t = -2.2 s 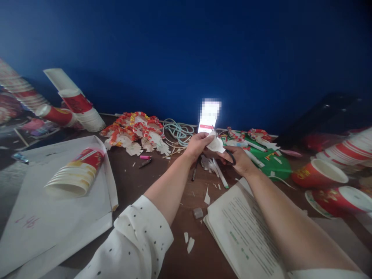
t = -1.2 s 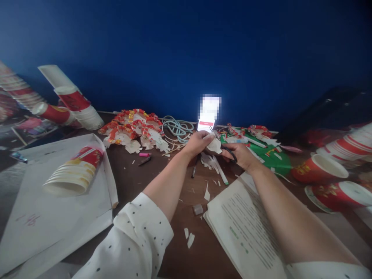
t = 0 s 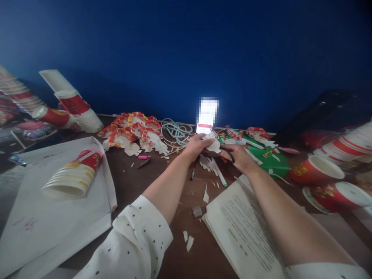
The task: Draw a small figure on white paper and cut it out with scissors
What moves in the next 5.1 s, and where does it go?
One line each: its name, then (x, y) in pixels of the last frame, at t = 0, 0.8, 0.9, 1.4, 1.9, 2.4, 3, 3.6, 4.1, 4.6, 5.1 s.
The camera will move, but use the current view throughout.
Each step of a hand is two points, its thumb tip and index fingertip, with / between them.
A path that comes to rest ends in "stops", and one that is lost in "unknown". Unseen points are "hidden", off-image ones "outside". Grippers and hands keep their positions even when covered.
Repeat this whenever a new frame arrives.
small white paper cutout: (213, 144) (210, 140) (211, 139) (214, 140) (203, 131) (204, 132) stops
black-handled scissors: (224, 150) (229, 141) (231, 140) (233, 141) (217, 146) stops
left hand: (216, 139)/(213, 139) (214, 140)/(211, 137) (214, 140)/(212, 137) (218, 144)/(217, 142) (207, 134)/(206, 133) stops
right hand: (216, 152)/(221, 158) (221, 141)/(219, 141) (222, 140)/(220, 138) (223, 140)/(222, 135) (212, 150)/(207, 149) (212, 150)/(208, 150) (211, 149)/(209, 150) (213, 149)/(211, 153) (212, 150)/(209, 151) (211, 148)/(210, 152) (212, 148)/(215, 156)

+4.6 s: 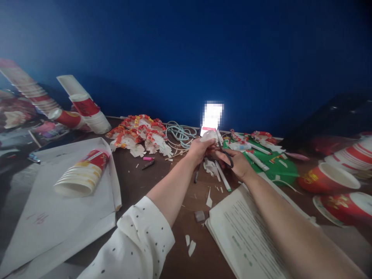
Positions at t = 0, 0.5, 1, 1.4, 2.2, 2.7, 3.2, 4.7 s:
small white paper cutout: (209, 136) (210, 136) (210, 136) (210, 137) (211, 137) (212, 137) (212, 138) (217, 142)
right hand: (215, 152)/(214, 156) (216, 151)/(219, 160) (215, 153)/(213, 155) (215, 152)/(213, 154) (216, 152)/(215, 156) (216, 152)/(216, 157) (216, 151)/(220, 159) (218, 151)/(221, 159)

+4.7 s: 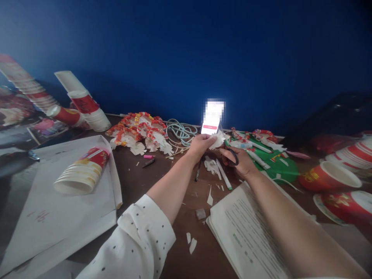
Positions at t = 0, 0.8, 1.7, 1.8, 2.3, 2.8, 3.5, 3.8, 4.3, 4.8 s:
small white paper cutout: (218, 140) (221, 144) (222, 144) (221, 143) (221, 144) (218, 146) (220, 147) stops
black-handled scissors: (228, 149) (229, 152) (229, 151) (229, 151) (229, 151) (227, 155) stops

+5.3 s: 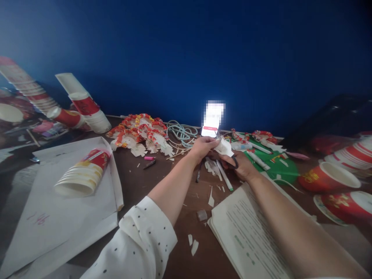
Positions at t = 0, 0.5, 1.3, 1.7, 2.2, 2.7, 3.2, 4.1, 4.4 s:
black-handled scissors: (228, 158) (228, 158) (228, 158) (227, 155) (232, 148) (234, 145) (232, 146) stops
right hand: (219, 155)/(225, 163) (218, 153)/(225, 163) (219, 153)/(225, 162) (219, 152)/(223, 159) (223, 148)/(224, 153) (225, 147)/(223, 141) (224, 145)/(222, 152) (222, 147)/(223, 156) (222, 147)/(222, 155)

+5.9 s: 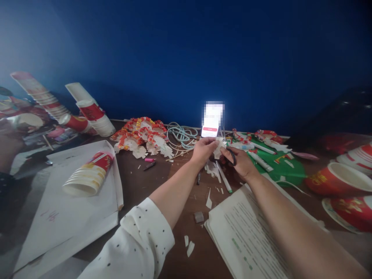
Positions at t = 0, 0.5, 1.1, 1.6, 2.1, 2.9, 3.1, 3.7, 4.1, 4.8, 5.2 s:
small white paper cutout: (220, 147) (220, 147) (220, 148) (222, 144) (222, 145) (220, 141) (223, 139) (213, 131) stops
black-handled scissors: (228, 150) (228, 150) (236, 145) (241, 144) (241, 144) (236, 146) (238, 146) (229, 148) (224, 150) stops
left hand: (220, 141)/(218, 142) (220, 141)/(218, 142) (220, 142)/(219, 141) (224, 146)/(222, 145) (224, 146)/(221, 147) (219, 139)/(212, 135) (223, 140)/(219, 140) (218, 138)/(214, 141) stops
right hand: (220, 148)/(222, 158) (221, 147)/(224, 159) (227, 145)/(224, 140) (228, 146)/(229, 137) (230, 143)/(231, 137) (226, 148)/(227, 140) (227, 145)/(227, 140) (222, 146)/(218, 150) (217, 153)/(217, 158) (218, 151)/(221, 161) (219, 150)/(221, 161)

